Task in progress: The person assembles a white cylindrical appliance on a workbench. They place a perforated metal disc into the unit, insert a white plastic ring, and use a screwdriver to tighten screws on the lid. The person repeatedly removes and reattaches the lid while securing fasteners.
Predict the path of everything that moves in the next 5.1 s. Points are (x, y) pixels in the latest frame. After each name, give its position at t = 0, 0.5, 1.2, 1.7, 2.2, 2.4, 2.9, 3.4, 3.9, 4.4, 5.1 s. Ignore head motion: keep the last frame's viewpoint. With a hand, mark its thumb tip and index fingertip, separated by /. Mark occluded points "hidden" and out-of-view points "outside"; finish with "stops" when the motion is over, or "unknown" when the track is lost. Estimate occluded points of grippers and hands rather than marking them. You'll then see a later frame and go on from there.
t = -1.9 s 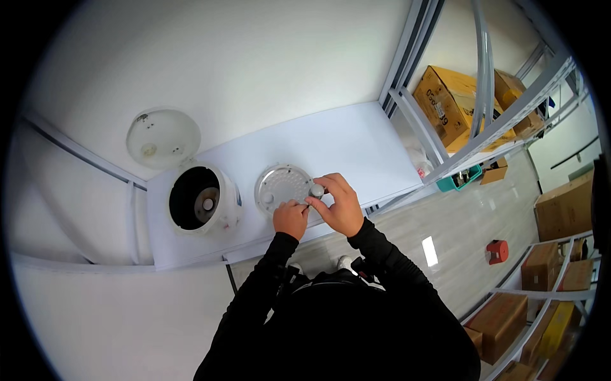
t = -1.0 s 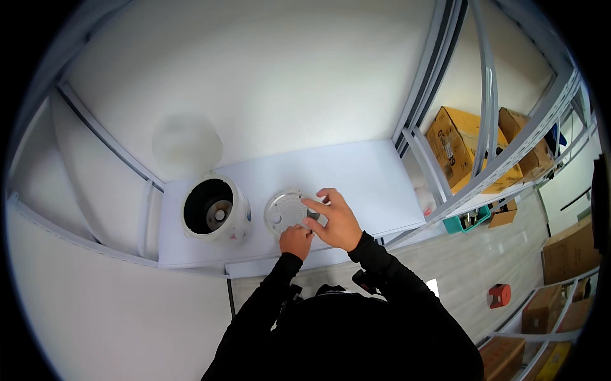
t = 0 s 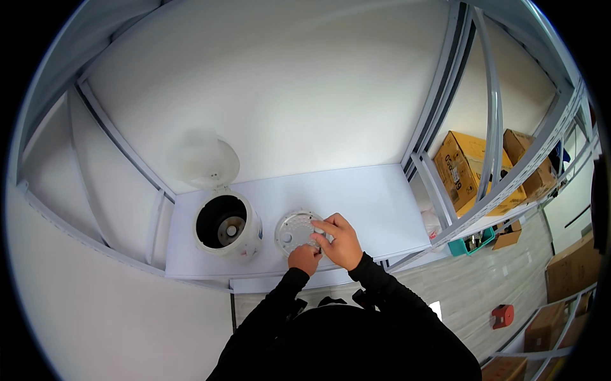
gray-handled screwdriver: (320, 233) (324, 232) (319, 233) (318, 235) (321, 230) (324, 227) (333, 221) (345, 220) (347, 224) (365, 245) (353, 264)
left hand: (321, 255)/(317, 255) (321, 256)/(318, 255) (322, 255)/(318, 255) (320, 255)/(316, 255) (321, 255)/(316, 256) (321, 255)/(316, 256) (318, 248)/(317, 248) (316, 252)/(318, 252) (318, 250)/(318, 248) (292, 252)/(276, 238) (295, 261)/(282, 239)
right hand: (320, 237)/(316, 222) (317, 234)/(317, 219) (320, 238)/(310, 221) (315, 241)/(308, 223) (317, 232)/(316, 214) (322, 232)/(319, 210) (334, 221)/(335, 202) (342, 220)/(346, 202) (344, 226)/(341, 210) (328, 240)/(333, 223) (317, 247)/(328, 232)

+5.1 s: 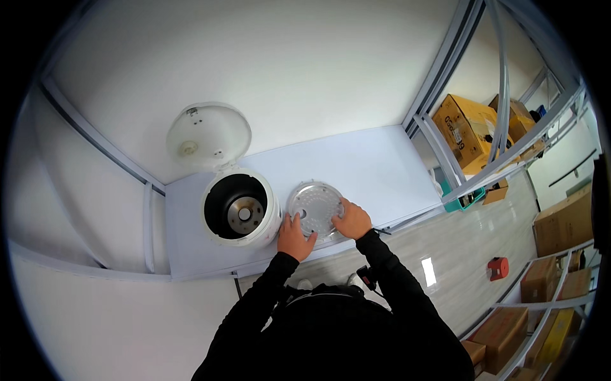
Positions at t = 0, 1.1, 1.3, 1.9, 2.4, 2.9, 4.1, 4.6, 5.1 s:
perforated metal disc: (315, 210) (314, 206) (319, 204) (367, 196) stops
gray-handled screwdriver: (374, 230) hidden hidden hidden hidden hidden (305, 197) (304, 198) (299, 195)
left hand: (314, 235)/(296, 214) (310, 234)/(297, 218) (315, 231)/(298, 213) (361, 224)/(343, 203) (361, 225)/(345, 205) (357, 224)/(344, 207) (279, 220)/(277, 211) (254, 219)/(251, 212) (240, 233)/(233, 232)
right hand: (335, 217)/(343, 200) (333, 209)/(341, 198) (338, 207)/(344, 195) (382, 198)/(385, 186) (381, 201)/(384, 189) (381, 198)/(384, 182) (301, 223)/(299, 213) (301, 217)/(299, 214) (252, 237)/(254, 219)

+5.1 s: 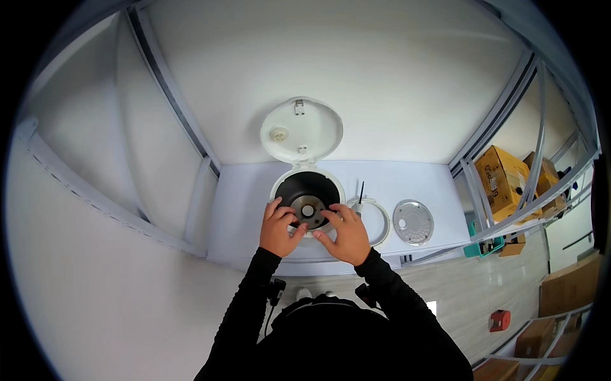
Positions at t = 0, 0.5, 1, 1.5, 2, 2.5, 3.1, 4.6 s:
white plastic valve cup: (279, 134) (279, 134) (279, 134) (279, 134) hidden hidden hidden (286, 194)
left hand: (302, 226)/(295, 224) (307, 245)/(312, 230) (330, 239)/(326, 222) (249, 221)/(244, 218) (243, 194)/(247, 178) (245, 192)/(251, 180) (244, 192)/(249, 181) (217, 199)/(223, 184)
right hand: (319, 231)/(326, 215) (332, 238)/(325, 218) (346, 219)/(343, 202) (290, 211)/(294, 193) (256, 197)/(262, 181) (257, 196)/(261, 183) (255, 197)/(258, 183) (278, 203)/(289, 181)

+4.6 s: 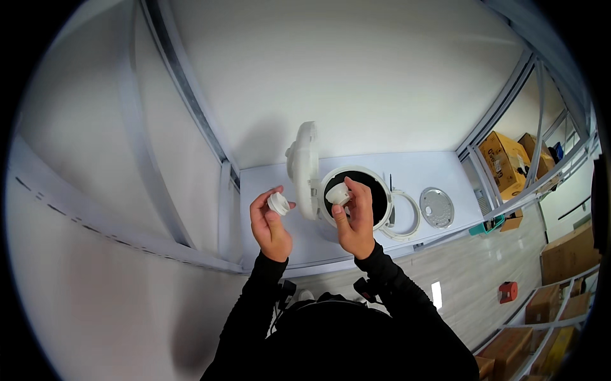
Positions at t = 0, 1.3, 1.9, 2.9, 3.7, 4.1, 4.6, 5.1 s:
white ribbed valve cap: (278, 203) (478, 240) (469, 201) (464, 215) (464, 211) (462, 211) hidden hidden
white plastic valve cup: (338, 194) (486, 242) (470, 205) (472, 209) (462, 210) (463, 209) (457, 207) (456, 206)
left hand: (271, 208)/(271, 191) (469, 244)/(469, 236) (462, 209)/(463, 201) (460, 220)/(451, 210) (456, 215)/(455, 208) (453, 215)/(453, 208) (453, 216)/(452, 208) (449, 220)/(451, 207)
right hand: (337, 205)/(346, 181) (474, 247)/(479, 237) (464, 212)/(466, 205) (465, 212)/(465, 208) (459, 215)/(459, 206) (456, 215)/(454, 205) (451, 210)/(449, 203) (451, 208)/(449, 200)

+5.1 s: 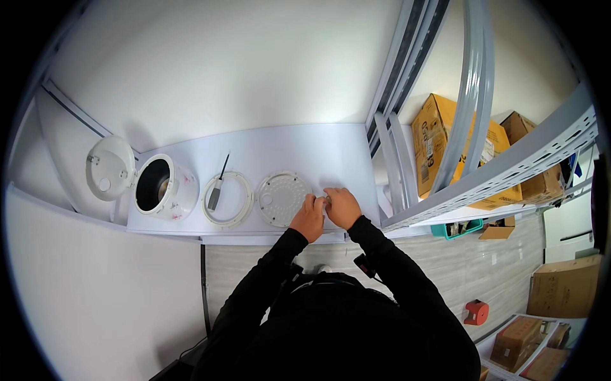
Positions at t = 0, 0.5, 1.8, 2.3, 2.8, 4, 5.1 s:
white rice cooker with hinged lid: (165, 187) (165, 187) (165, 187) (165, 187) (165, 187) (161, 183) (145, 195)
gray-handled screwdriver: (218, 188) (218, 188) (218, 188) (218, 188) (228, 185) (176, 179) (137, 199)
left hand: (322, 218)/(323, 200) (323, 221)/(319, 204) (308, 215)/(304, 204) (230, 211)/(226, 204) (183, 210)/(181, 206) (180, 202)/(175, 190) (150, 219)/(150, 201)
right hand: (329, 202)/(326, 191) (331, 205)/(327, 192) (312, 201)/(310, 184) (241, 208)/(236, 192) (221, 205)/(226, 190) (184, 197)/(179, 182) (144, 213)/(145, 199)

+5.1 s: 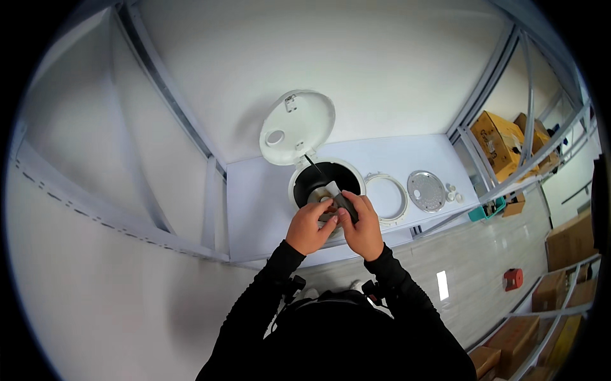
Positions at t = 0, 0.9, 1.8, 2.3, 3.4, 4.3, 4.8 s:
gray-handled screwdriver: (336, 193) (332, 177) (332, 174) (337, 177) (333, 183) (338, 184) (339, 183)
left hand: (335, 221)/(332, 199) (329, 181)/(324, 171) (329, 180)/(329, 176) (336, 179)/(341, 173) (335, 183)/(337, 173) (332, 179)/(336, 171) (322, 167)/(327, 166)
right hand: (342, 211)/(345, 193) (339, 191)/(342, 177) (339, 195)/(339, 173) (343, 192)/(352, 175) (340, 197)/(352, 184) (345, 200)/(355, 189) (347, 201)/(354, 188)

